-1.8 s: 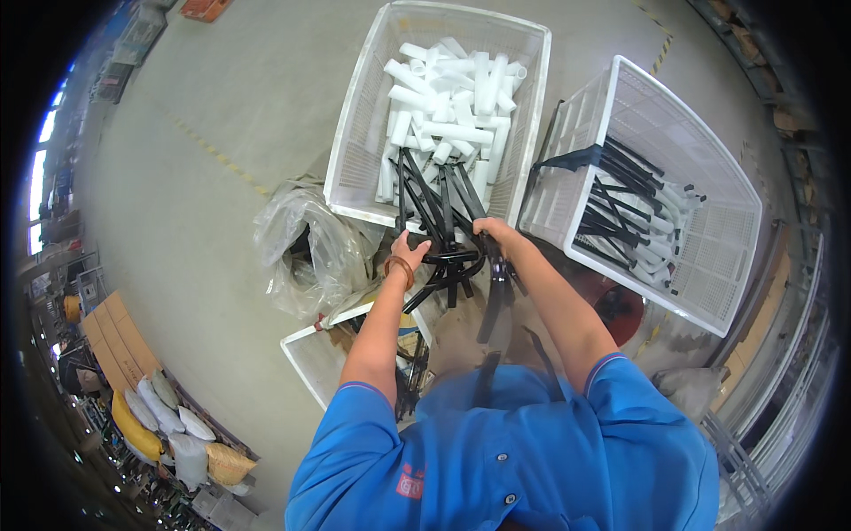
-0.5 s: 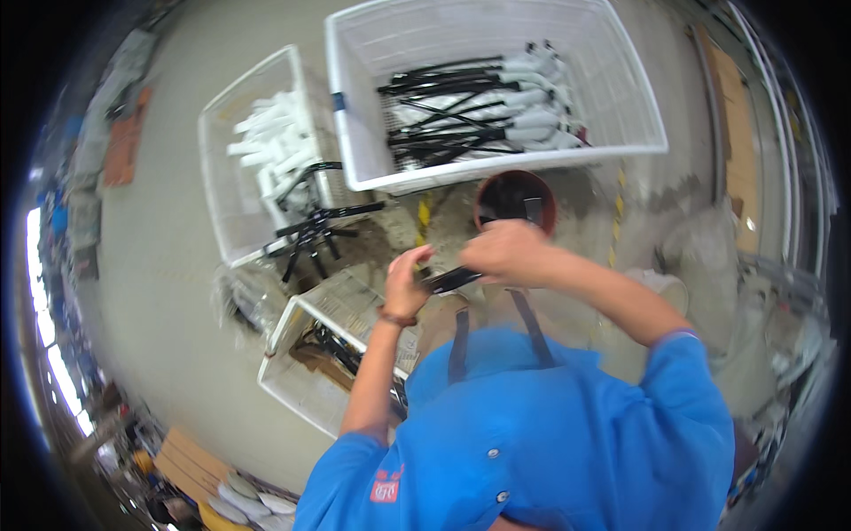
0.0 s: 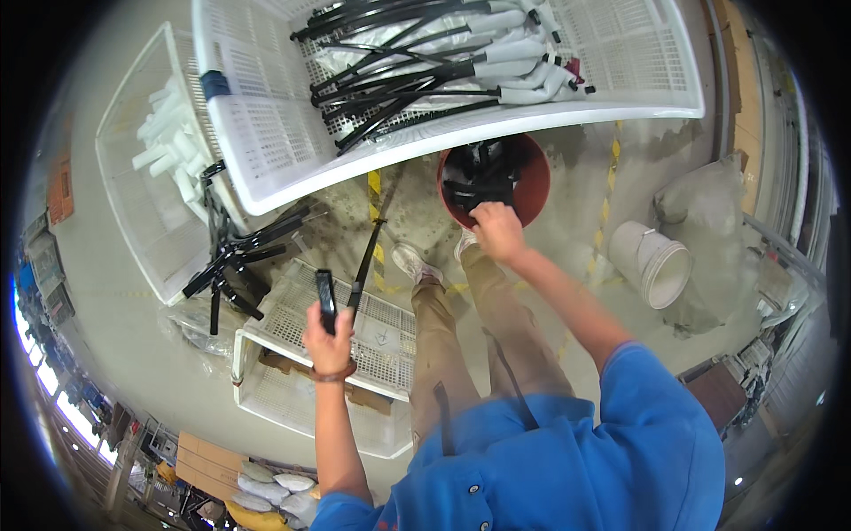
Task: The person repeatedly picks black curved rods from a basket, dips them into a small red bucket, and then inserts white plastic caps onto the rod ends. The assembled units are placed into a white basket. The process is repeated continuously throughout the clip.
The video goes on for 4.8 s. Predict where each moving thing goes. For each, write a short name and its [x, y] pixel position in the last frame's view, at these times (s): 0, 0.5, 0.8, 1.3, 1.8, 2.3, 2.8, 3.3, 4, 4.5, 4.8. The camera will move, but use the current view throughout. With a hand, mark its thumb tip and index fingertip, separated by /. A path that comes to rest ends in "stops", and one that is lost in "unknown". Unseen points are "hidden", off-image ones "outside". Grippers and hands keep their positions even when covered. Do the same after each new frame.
curved black metal rod: [356, 292] [354, 305] [364, 292] [369, 339] [406, 486] [436, 471] [515, 481] [505, 440] outside [364, 501] [289, 478]
black rubber grip sleeve: hidden hidden [478, 188] [616, 249] [650, 343] [651, 389] [704, 411] [662, 363] hidden [371, 481] [177, 389]
left hand: [340, 311]/[328, 305] [312, 361]/[297, 351] [333, 325]/[323, 322] [380, 358]/[363, 339] [425, 501]/[395, 472] [472, 482]/[427, 448] [531, 484]/[508, 471] [532, 452]/[487, 421] outside [394, 514]/[387, 509] [288, 472]/[292, 464]
right hand: [473, 230]/[466, 215] [464, 187]/[458, 180] [488, 192]/[479, 177] [611, 264]/[613, 227] [600, 364]/[625, 333] [592, 420]/[595, 395] [652, 466]/[628, 427] [534, 430]/[537, 423] unknown

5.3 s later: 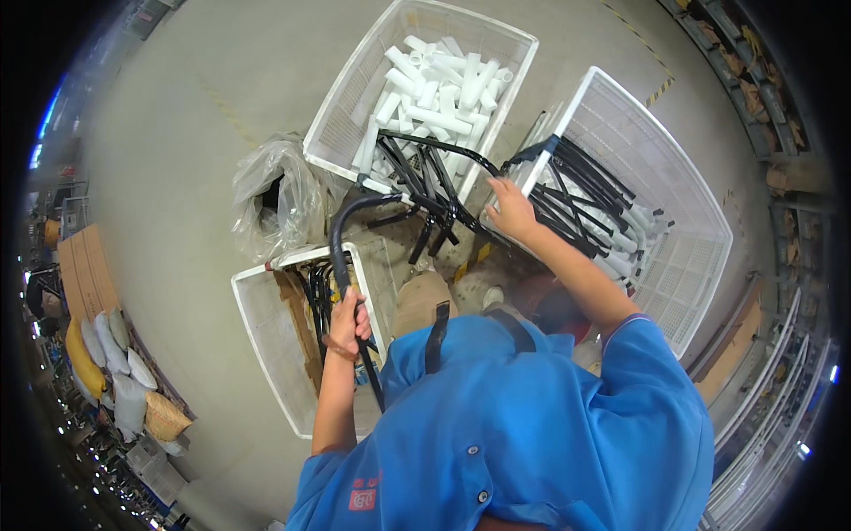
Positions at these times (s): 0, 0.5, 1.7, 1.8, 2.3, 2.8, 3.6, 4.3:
curved black metal rod: [351, 305] [318, 306] [336, 272] [335, 269] [344, 252] [382, 312] [480, 300] [620, 243]
black rubber grip sleeve: [340, 223] [306, 251] [325, 232] [322, 219] [346, 166] [397, 213] hidden hidden
white foam sleeve: hidden hidden [472, 137] [461, 128] [481, 116] [480, 166] [578, 183] [677, 302]
left hand: [349, 289]/[363, 299] [323, 302]/[332, 309] [347, 270]/[355, 282] [349, 274]/[353, 272] [362, 251]/[366, 257] [408, 312]/[403, 318] [495, 313]/[492, 305] [648, 252]/[653, 224]
right hand: [487, 207]/[490, 180] [470, 197]/[474, 205] [450, 156]/[446, 151] [439, 139]/[431, 129] [454, 136]/[441, 108] [525, 193]/[508, 137] [492, 285]/[480, 271] [658, 288]/[664, 274]

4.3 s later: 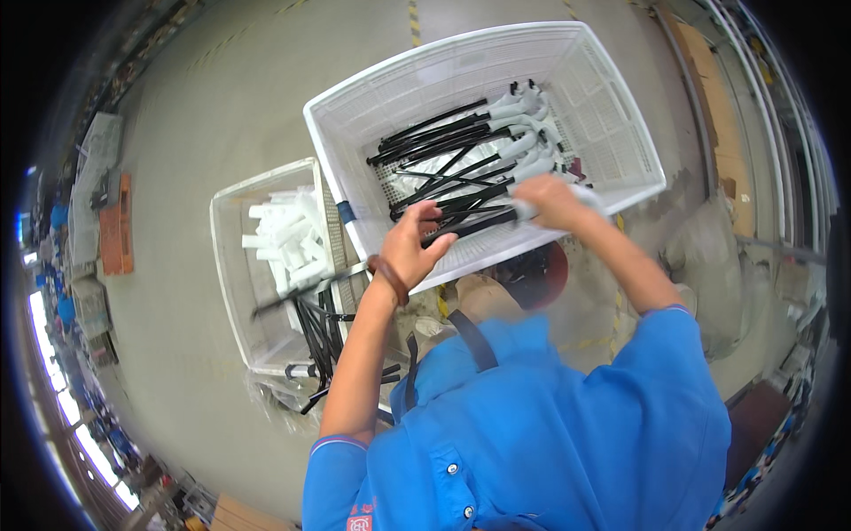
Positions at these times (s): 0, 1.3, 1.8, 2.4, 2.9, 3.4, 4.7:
curved black metal rod: hidden [312, 327] [289, 505] [456, 342] [436, 353] [461, 333] [519, 402]
black rubber grip sleeve: hidden hidden hidden hidden hidden [552, 289] [586, 366]
left hand: [450, 240]/[431, 205] [429, 437]/[431, 434] [356, 450]/[301, 446] [453, 358]/[439, 353] [415, 364]/[413, 372] [452, 335]/[442, 339] [536, 397]/[507, 394]
right hand: [532, 211]/[518, 198] [349, 331]/[358, 323] [383, 499]/[372, 479] [516, 315]/[518, 299] [532, 277]/[532, 266] [546, 295]/[551, 279] [561, 375]/[554, 362]

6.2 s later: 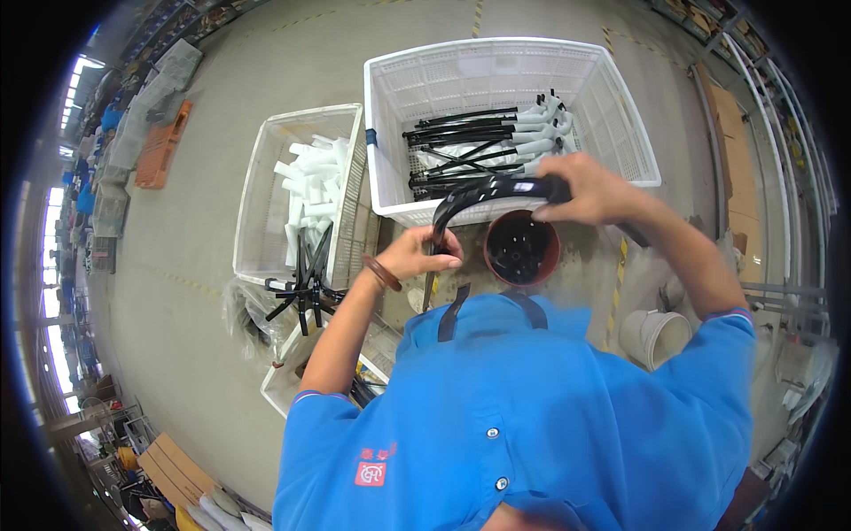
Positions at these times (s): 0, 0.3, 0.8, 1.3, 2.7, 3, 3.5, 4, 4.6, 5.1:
curved black metal rod: [439, 232] [428, 204] [466, 257] [460, 302] [289, 293] [298, 292] [279, 302] [268, 303] [267, 304] [302, 251]
black rubber grip sleeve: [585, 199] [644, 204] [646, 186] [507, 185] [272, 264] [293, 275] [268, 276] [246, 262] [241, 251] hidden
white foam sleeve: hidden hidden hidden hidden hidden [344, 225] [318, 159] [295, 173] [278, 173] [297, 178]
left hand: [461, 266]/[457, 247] [437, 216]/[436, 222] [452, 247]/[482, 276] [486, 291]/[482, 307] [281, 297]/[292, 283] [290, 300]/[305, 285] [272, 304]/[288, 299] [263, 298]/[277, 300] [275, 291]/[275, 297] [326, 239]/[322, 245]
right hand: [541, 217]/[544, 189] [596, 188]/[588, 143] [586, 175]/[592, 166] [477, 277]/[467, 273] [349, 207]/[342, 201] [355, 231]/[356, 216] [309, 166]/[314, 162] [279, 177]/[283, 179] [296, 167]/[269, 149] [300, 167]/[288, 166]

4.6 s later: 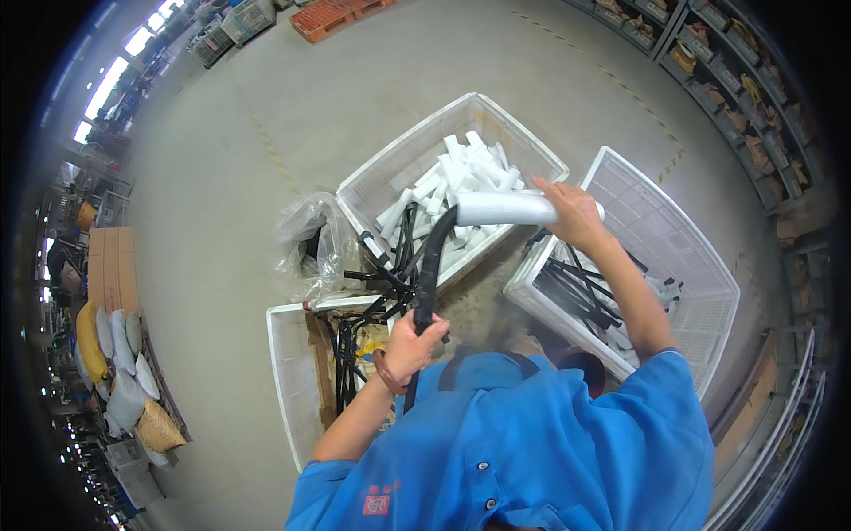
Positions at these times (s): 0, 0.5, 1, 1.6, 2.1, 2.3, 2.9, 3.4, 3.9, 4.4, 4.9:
curved black metal rod: [422, 323] [511, 321] [600, 326] [604, 315] hidden hidden hidden hidden hidden hidden hidden
white foam sleeve: [525, 208] [559, 255] [680, 337] [665, 332] hidden hidden hidden hidden hidden hidden hidden
curved black metal rod: hidden hidden hidden hidden [435, 266] [424, 279] [542, 265] [546, 353] [491, 356] [491, 364] [568, 366]
left hand: [445, 323]/[435, 324] [538, 331]/[522, 325] [580, 328]/[584, 298] [468, 325]/[461, 323] [454, 378]/[451, 377] [439, 397]/[437, 397] [456, 328]/[449, 304] [547, 376]/[554, 359] [486, 349]/[479, 342] [505, 360]/[489, 351] [567, 377]/[563, 361]
right hand: [546, 225]/[539, 180] [568, 247]/[563, 238] [630, 326]/[632, 322] [670, 324]/[677, 304] [478, 308]/[473, 296] [418, 317]/[424, 314] [605, 330]/[614, 312] [549, 387]/[554, 369] [552, 389]/[559, 379] [551, 381]/[555, 375] [599, 413]/[605, 403]

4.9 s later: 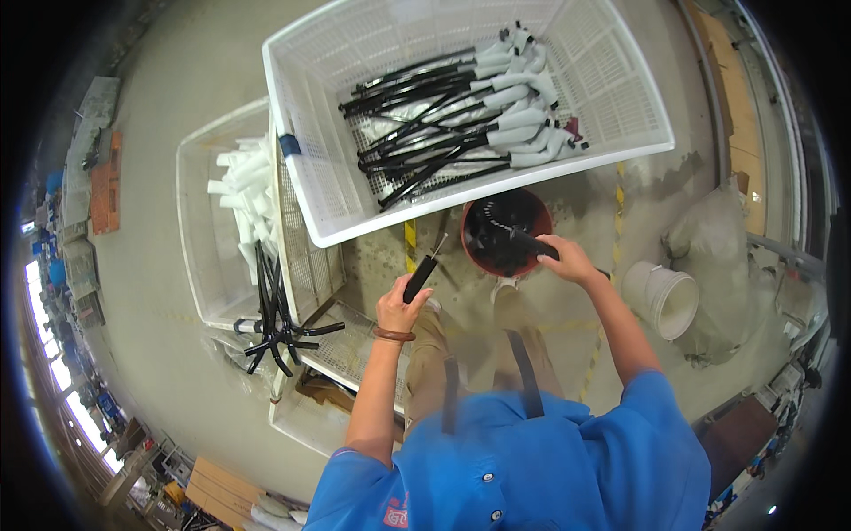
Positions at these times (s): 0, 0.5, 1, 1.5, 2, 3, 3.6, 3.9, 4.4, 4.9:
curved black metal rod: [420, 276] [447, 329] [482, 340] [495, 357] [413, 372] [436, 470] [260, 492] [270, 515] [253, 510] [262, 487]
black rubber grip sleeve: [552, 252] [606, 263] [596, 309] [612, 318] [681, 320] [449, 351] [214, 398] [205, 447] [160, 436] [158, 389]
left hand: [432, 287]/[413, 273] [465, 358]/[442, 316] [504, 352]/[479, 334] [492, 337]/[495, 324] [429, 361]/[409, 316] [472, 453]/[470, 453] [301, 488]/[305, 470] [320, 497]/[317, 488] [280, 508]/[280, 501] [277, 494]/[281, 483]
right hand: [541, 257]/[540, 237] [580, 278]/[573, 257] [566, 330]/[548, 295] [553, 352]/[554, 324] [589, 344]/[607, 300] [443, 388]/[432, 382] [229, 408]/[206, 395] [222, 464]/[213, 448] [159, 433]/[138, 428] [165, 387]/[143, 377]

